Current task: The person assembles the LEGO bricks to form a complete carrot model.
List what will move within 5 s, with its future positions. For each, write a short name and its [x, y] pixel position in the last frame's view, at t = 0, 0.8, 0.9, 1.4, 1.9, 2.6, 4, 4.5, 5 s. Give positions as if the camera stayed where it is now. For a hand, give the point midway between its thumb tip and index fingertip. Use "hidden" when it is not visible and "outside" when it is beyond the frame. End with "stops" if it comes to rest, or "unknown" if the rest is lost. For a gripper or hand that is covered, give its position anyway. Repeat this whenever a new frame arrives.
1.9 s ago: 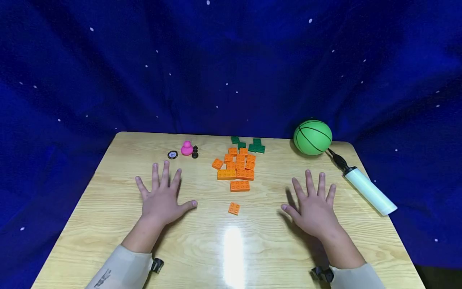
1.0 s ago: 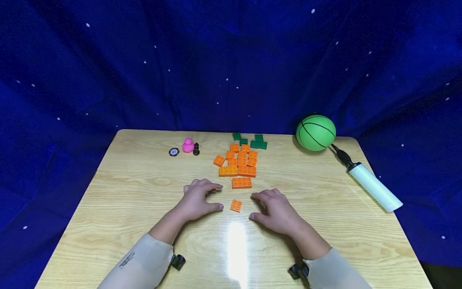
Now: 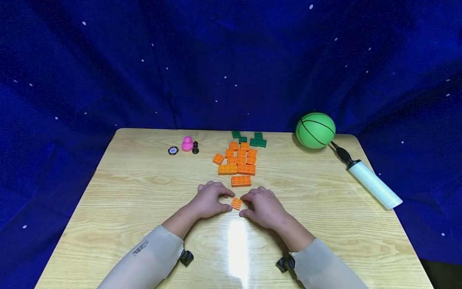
long orange brick: [241, 181] [241, 181] [241, 181] [241, 181] [241, 181] [241, 181] [237, 186] [237, 189] [238, 191]
left hand: [237, 199] [241, 203] [242, 204] [243, 205] [236, 195] [237, 181] [236, 186] [236, 188] [236, 190]

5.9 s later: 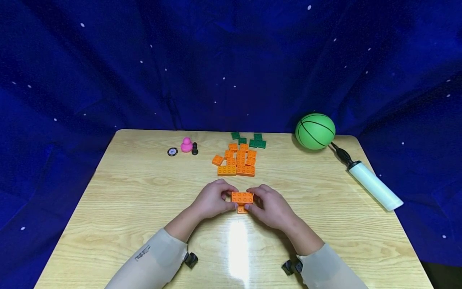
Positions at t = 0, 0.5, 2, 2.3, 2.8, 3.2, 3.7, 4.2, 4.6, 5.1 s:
long orange brick: [243, 197] [242, 203] [243, 208] stops
left hand: [240, 197] [241, 202] [241, 207] stops
right hand: [248, 196] [249, 202] [250, 207] [249, 205] [252, 192] [252, 182] [252, 173] stops

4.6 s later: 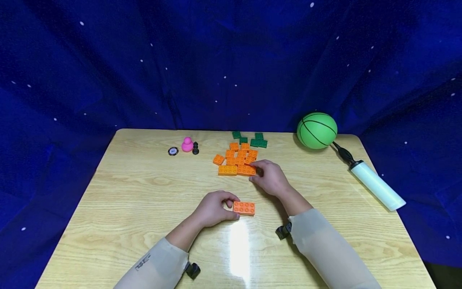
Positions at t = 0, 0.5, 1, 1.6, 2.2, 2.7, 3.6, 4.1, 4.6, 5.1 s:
long orange brick: [247, 170] [248, 174] [250, 182] [252, 190] [254, 200] [256, 205] stops
right hand: [252, 169] [253, 172] [254, 180] [257, 188] [258, 197] [259, 203] [252, 204] stops

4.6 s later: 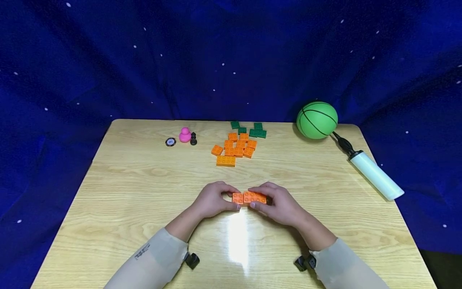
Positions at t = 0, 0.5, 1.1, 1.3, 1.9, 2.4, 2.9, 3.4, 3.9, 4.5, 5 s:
long yellow-orange brick: [226, 161] [226, 161] [226, 161] [226, 161] [226, 161] [226, 161] [226, 161] [225, 161] [226, 161] [221, 165] [222, 170]
left hand: [242, 198] [244, 198] [243, 198] [242, 198] [230, 187] [219, 171] [224, 162] [226, 160] [227, 161] [222, 164] [225, 169]

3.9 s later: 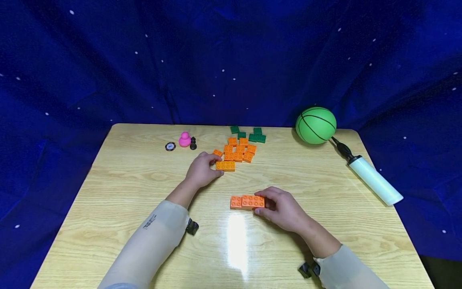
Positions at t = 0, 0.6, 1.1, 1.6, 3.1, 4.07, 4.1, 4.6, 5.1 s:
long yellow-orange brick: [225, 166] [220, 169] [222, 175] [225, 184] [231, 198] stops
left hand: [226, 166] [221, 169] [224, 173] [227, 183] [232, 197] [235, 198] stops

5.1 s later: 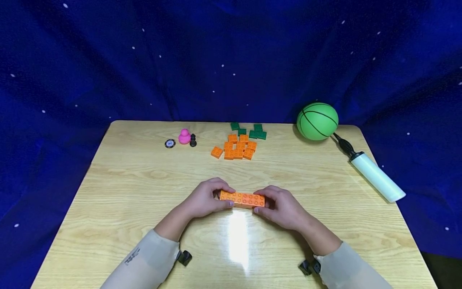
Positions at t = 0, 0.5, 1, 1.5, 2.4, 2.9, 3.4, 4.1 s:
small square orange brick: [248, 153] [248, 153] [248, 153] [248, 153] [248, 155] [251, 158] [255, 161] [257, 171]
right hand: [256, 200] [257, 194] [257, 179] [256, 167] [250, 157] [253, 160] [257, 162] [259, 169]

